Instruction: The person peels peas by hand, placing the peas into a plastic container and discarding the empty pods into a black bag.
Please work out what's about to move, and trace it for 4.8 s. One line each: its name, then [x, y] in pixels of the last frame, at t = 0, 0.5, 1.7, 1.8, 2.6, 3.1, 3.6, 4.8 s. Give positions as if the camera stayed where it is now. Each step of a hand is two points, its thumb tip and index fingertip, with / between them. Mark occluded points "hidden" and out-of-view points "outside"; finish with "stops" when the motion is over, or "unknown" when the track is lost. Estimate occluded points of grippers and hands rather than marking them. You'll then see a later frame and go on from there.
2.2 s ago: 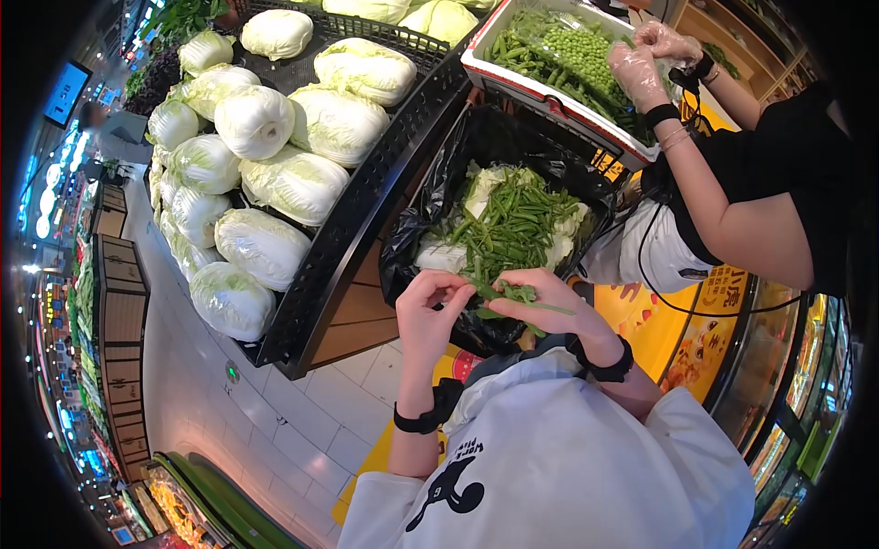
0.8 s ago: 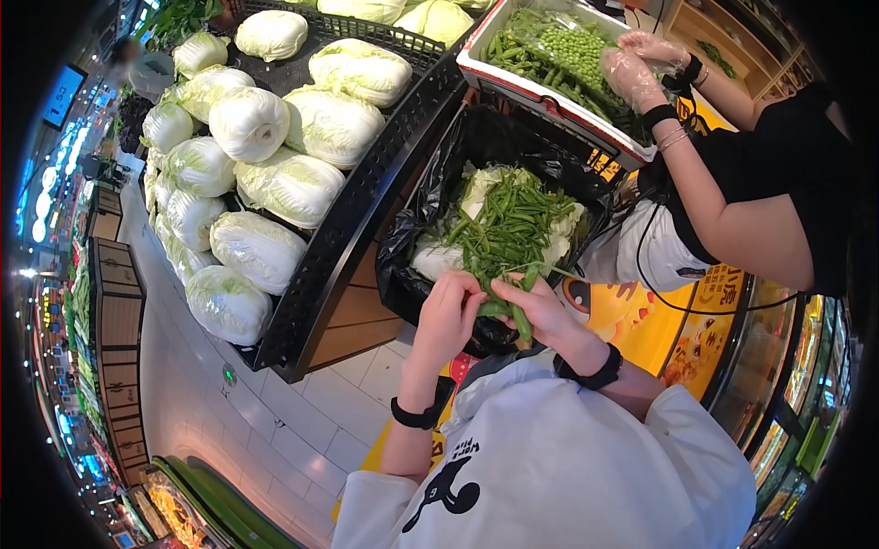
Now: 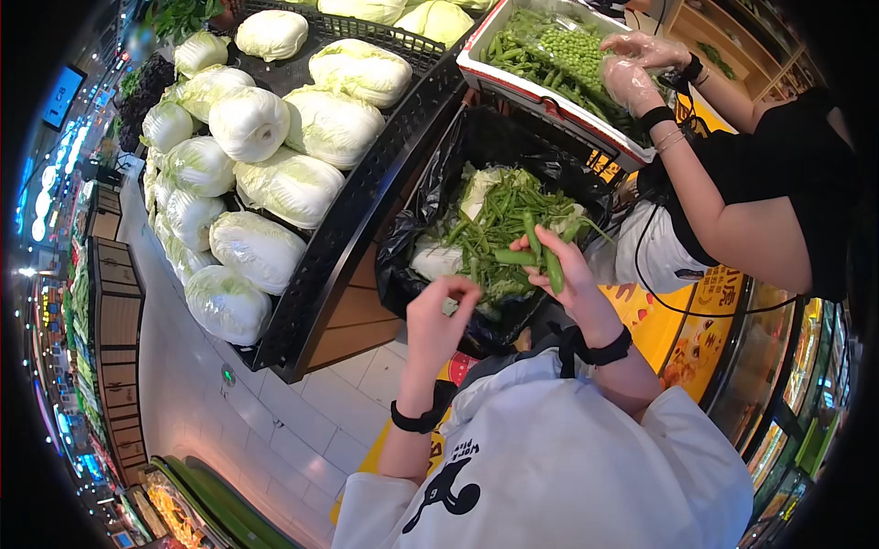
bunch of green pea pods: [540, 258] [535, 278] [531, 284] [530, 284] [523, 292] [535, 265] [523, 286] [520, 316]
left hand: [472, 295]/[469, 287] [489, 280]/[487, 262] [489, 288]/[495, 286] [488, 287]/[492, 284] [496, 300]/[503, 292] [473, 284]/[487, 273] [499, 295]/[507, 308] [498, 322]/[477, 313]
right hand: [543, 225]/[527, 239] [524, 252]/[507, 265] [510, 275]/[510, 279] [510, 274]/[510, 279] [505, 290]/[522, 290] [515, 265]/[519, 267] [501, 286]/[507, 298] [498, 296]/[500, 294]

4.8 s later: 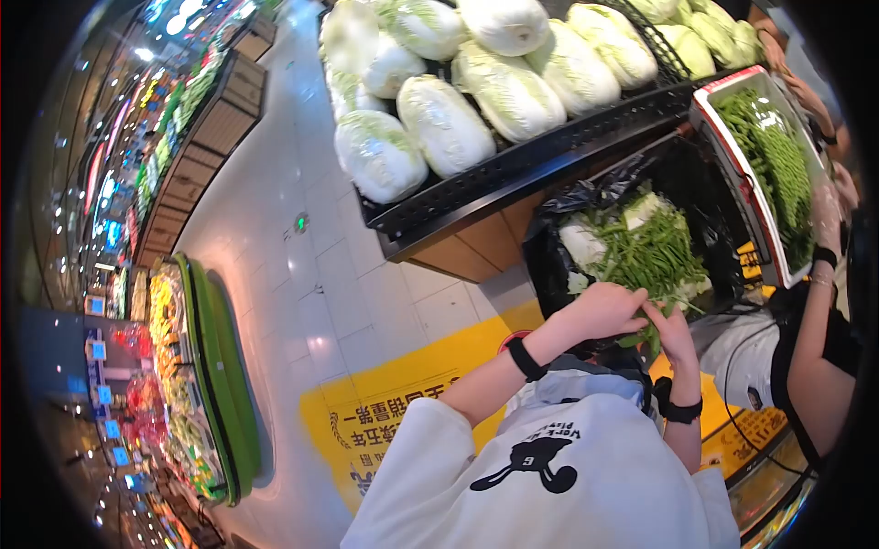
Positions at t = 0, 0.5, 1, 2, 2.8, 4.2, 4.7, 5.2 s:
bunch of green pea pods: [648, 332] [668, 331] [669, 310] [660, 309] [675, 294] [678, 299] [700, 329] [714, 342]
left hand: [642, 324]/[630, 306] [650, 319]/[635, 307] [650, 291]/[641, 288] [648, 263]/[657, 279] [640, 273]/[652, 277] [665, 279]/[654, 297] [641, 294]/[637, 296] [628, 315]/[624, 306]
right hand: [646, 304]/[643, 304] [661, 308]/[657, 313] [665, 286]/[663, 287] [654, 296]/[663, 292] [670, 287]/[673, 286] [670, 299]/[677, 303] [699, 320]/[697, 325] [715, 335]/[712, 338]

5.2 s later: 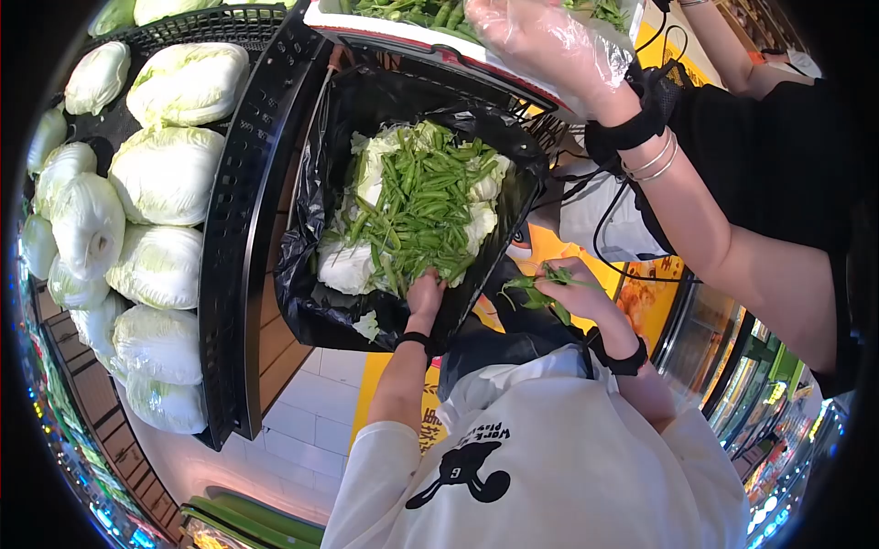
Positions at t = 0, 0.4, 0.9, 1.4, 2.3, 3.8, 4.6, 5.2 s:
bunch of green pea pods: [544, 288] [541, 291] [486, 347] [527, 347] [568, 307] [526, 294] [450, 291] [449, 286]
left hand: [446, 283]/[434, 277] [417, 273]/[425, 288] [450, 340]/[458, 336] [444, 284]/[450, 283] [476, 246]/[478, 238] [507, 323]/[504, 280] [415, 295]/[428, 286] [400, 304]/[416, 285]
right hand: [538, 283]/[539, 283] [535, 288]/[535, 287] [482, 353]/[489, 350] [520, 350]/[522, 346] [564, 307]/[564, 304] [509, 297]/[516, 296] [439, 305]/[458, 289] [438, 288]/[450, 289]

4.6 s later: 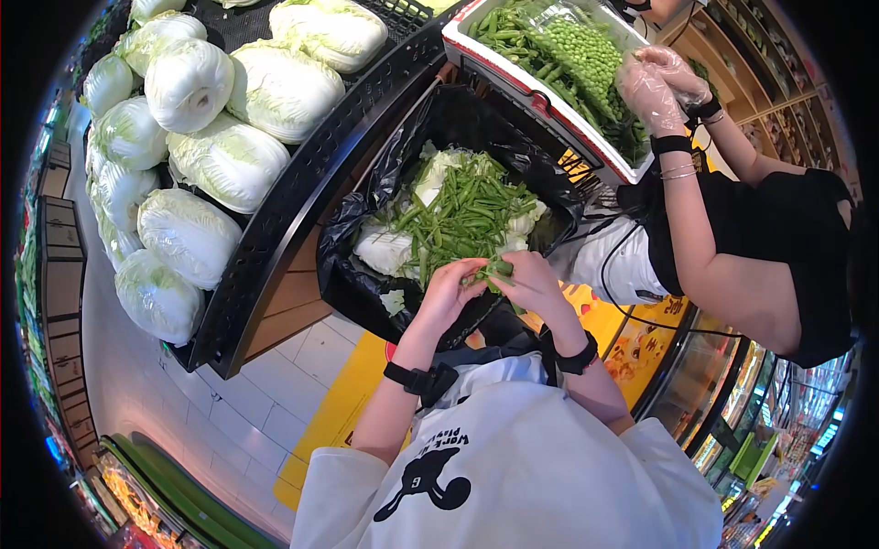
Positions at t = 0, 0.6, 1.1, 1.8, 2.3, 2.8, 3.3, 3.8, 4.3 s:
bunch of green pea pods: [499, 270] [500, 265] [527, 253] [545, 253] [513, 268] [543, 276] [533, 311] [519, 318] [508, 339]
green pea pod: hidden hidden hidden [541, 279] [498, 292] [483, 285] [485, 310] [480, 296] [488, 279]
left hand: [470, 264]/[483, 260] [453, 270]/[470, 260] [493, 39]/[518, 50] [531, 224]/[538, 189] [471, 306]/[466, 286] [467, 299]/[468, 316] [466, 314]/[447, 340] [475, 310]/[461, 312] [473, 290]/[477, 314]
right hand: [489, 277]/[503, 272] [492, 263]/[497, 270] [512, 247]/[515, 249] [531, 240]/[522, 235] [499, 249]/[487, 262] [511, 265]/[506, 269] [506, 307]/[516, 306] [503, 298]/[518, 300] [485, 322]/[502, 322]

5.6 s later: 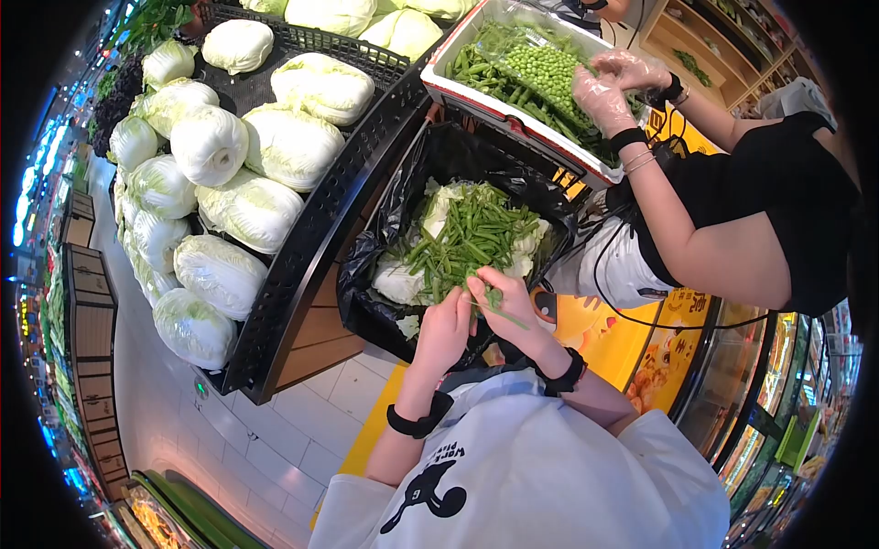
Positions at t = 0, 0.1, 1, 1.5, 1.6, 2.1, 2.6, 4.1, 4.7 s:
bunch of green pea pods: [492, 296] [496, 296] [475, 257] [478, 252] [481, 246] [488, 243] [485, 260] [490, 266] [500, 260]
green pea pod: hidden hidden [438, 249] [440, 240] [445, 238] [455, 243] [462, 258] [468, 269] [479, 262]
left hand: [467, 295]/[468, 310] [466, 293]/[470, 312] [440, 251]/[432, 239] [437, 236]/[432, 228] [444, 235]/[441, 227] [456, 244]/[452, 233] [464, 257]/[469, 247] [461, 261]/[471, 249] [475, 270]/[481, 253]
right hand: [473, 280]/[480, 292] [475, 280]/[475, 287] [454, 255]/[460, 258] [458, 246]/[463, 258] [464, 238]/[469, 254] [473, 236]/[475, 254] [479, 268]/[479, 247] [475, 265]/[484, 255] [489, 261]/[497, 256]

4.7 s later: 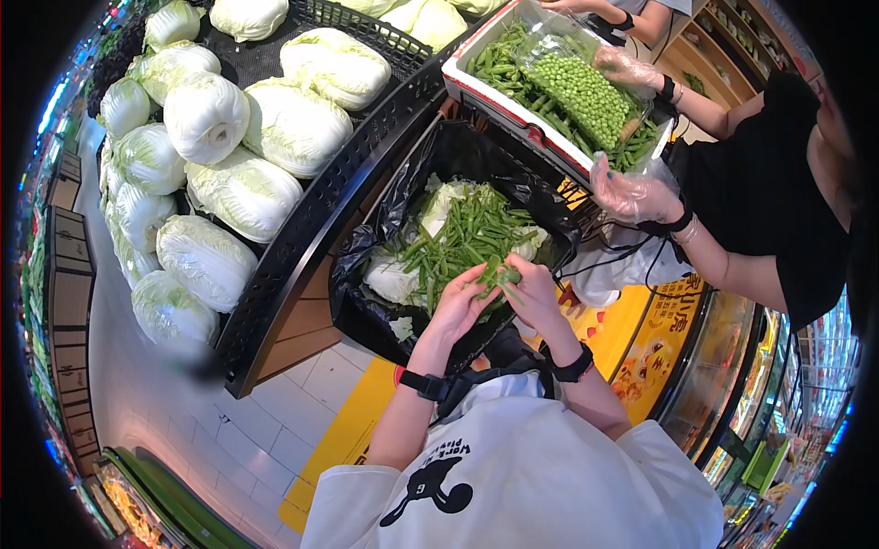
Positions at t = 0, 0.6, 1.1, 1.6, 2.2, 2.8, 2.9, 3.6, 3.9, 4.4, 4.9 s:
bunch of green pea pods: [511, 276] [519, 273] [532, 283] [589, 286] [574, 272] [534, 333] [537, 338] [551, 320] [541, 315] [524, 316] [530, 302]
green pea pod: hidden hidden hidden hidden [500, 296] [484, 325] [483, 329] [489, 315] [489, 303] [494, 332] [494, 332]
handful of shelled peas: hidden [463, 303] [448, 258] hidden hidden hidden hidden hidden hidden hidden hidden
left hand: [484, 283]/[490, 265] [470, 286]/[480, 273] [435, 227]/[465, 225] [567, 57]/[576, 62] [486, 309]/[486, 292] [462, 320]/[467, 314] [463, 319]/[471, 317] [459, 313]/[479, 308] [472, 318]/[474, 305] [488, 325]/[481, 325] [490, 295]/[479, 307]
right hand: [500, 276]/[509, 271] [506, 269]/[517, 268] [521, 287]/[527, 277] [584, 272]/[581, 282] [554, 257]/[534, 258] [506, 328]/[509, 323] [503, 336]/[505, 332] [509, 311]/[500, 328] [505, 301]/[504, 303] [496, 302]/[498, 306] [500, 287]/[495, 297]

